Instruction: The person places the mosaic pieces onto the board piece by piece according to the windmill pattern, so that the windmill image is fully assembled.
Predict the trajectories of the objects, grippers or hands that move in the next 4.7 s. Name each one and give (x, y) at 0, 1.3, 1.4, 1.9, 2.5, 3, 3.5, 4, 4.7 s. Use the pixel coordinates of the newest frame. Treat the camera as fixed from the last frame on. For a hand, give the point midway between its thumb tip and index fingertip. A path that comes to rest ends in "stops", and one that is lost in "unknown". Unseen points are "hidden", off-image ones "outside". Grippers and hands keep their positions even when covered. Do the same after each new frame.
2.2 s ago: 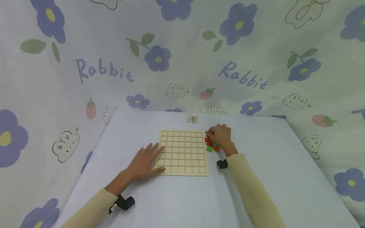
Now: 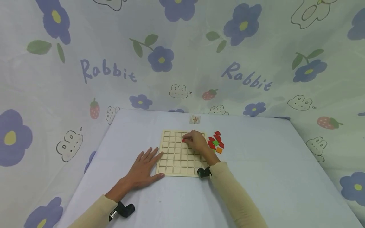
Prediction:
red quarter-circle mosaic piece: (217, 133) (216, 132) (216, 132) (208, 131) (187, 140) (185, 144) stops
right hand: (181, 139) (213, 135) (212, 134) (204, 131) (185, 140) (182, 145) (180, 148) (186, 144) (208, 141)

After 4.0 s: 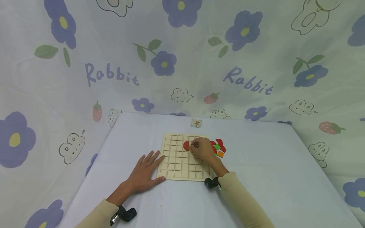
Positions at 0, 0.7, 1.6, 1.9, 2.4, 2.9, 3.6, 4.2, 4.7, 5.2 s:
red quarter-circle mosaic piece: (213, 143) (214, 142) (202, 142) (196, 145) (192, 145) (192, 149) stops
red quarter-circle mosaic piece: (219, 141) (219, 141) (219, 141) (219, 141) (219, 141) (219, 141) (219, 141) (220, 140) (219, 140) (211, 139)
right hand: (187, 148) (210, 144) (198, 143) (192, 145) (189, 145) (189, 149) (196, 146) (214, 141) (215, 141) (208, 141)

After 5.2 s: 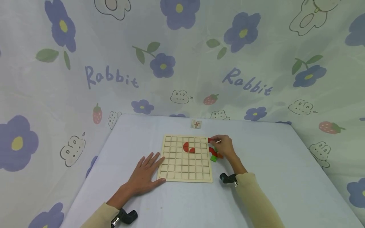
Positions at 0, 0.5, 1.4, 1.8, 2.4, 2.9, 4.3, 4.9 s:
red quarter-circle mosaic piece: (210, 140) (200, 147) (198, 150) stops
red quarter-circle mosaic piece: hidden hidden hidden hidden hidden (219, 146) (202, 149) (186, 155)
right hand: (208, 142) (197, 149) (193, 151) (190, 150) (193, 150) (212, 148) (197, 151) (184, 156)

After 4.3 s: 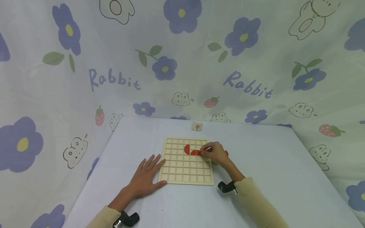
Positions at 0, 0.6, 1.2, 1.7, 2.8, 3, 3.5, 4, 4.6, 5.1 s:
red quarter-circle mosaic piece: (203, 151) (187, 157) stops
red quarter-circle mosaic piece: (213, 152) (213, 152) (213, 152) hidden (213, 151) (209, 148) (188, 150) (180, 154) stops
right hand: (198, 153) (185, 158) (183, 158) (189, 157) (209, 152) (205, 150) (184, 151) (176, 155) (175, 158) (175, 159)

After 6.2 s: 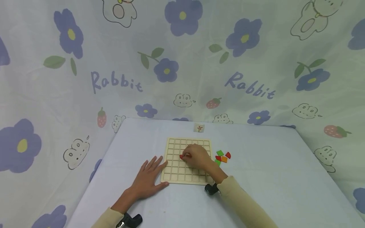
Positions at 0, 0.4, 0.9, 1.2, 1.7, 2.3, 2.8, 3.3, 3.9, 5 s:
red quarter-circle mosaic piece: (228, 155) (228, 154) (228, 153) (229, 153) (228, 151) (214, 145) (200, 150) (195, 156) stops
right hand: (180, 159) (202, 150) (221, 153) (224, 156) (222, 155) (207, 146) (195, 152) (191, 156) (190, 159) (210, 153)

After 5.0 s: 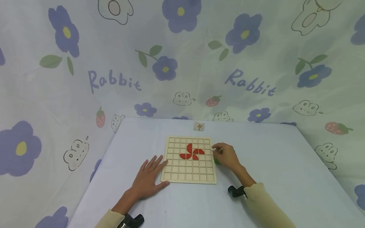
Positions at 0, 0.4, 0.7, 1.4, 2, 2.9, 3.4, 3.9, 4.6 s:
red quarter-circle mosaic piece: (219, 156) (219, 156) (219, 156) (217, 158) (208, 156) (201, 155) (197, 161) stops
right hand: (210, 151) (218, 155) (216, 157) (213, 161) (203, 156) (197, 157) (194, 162) (193, 164) (191, 166)

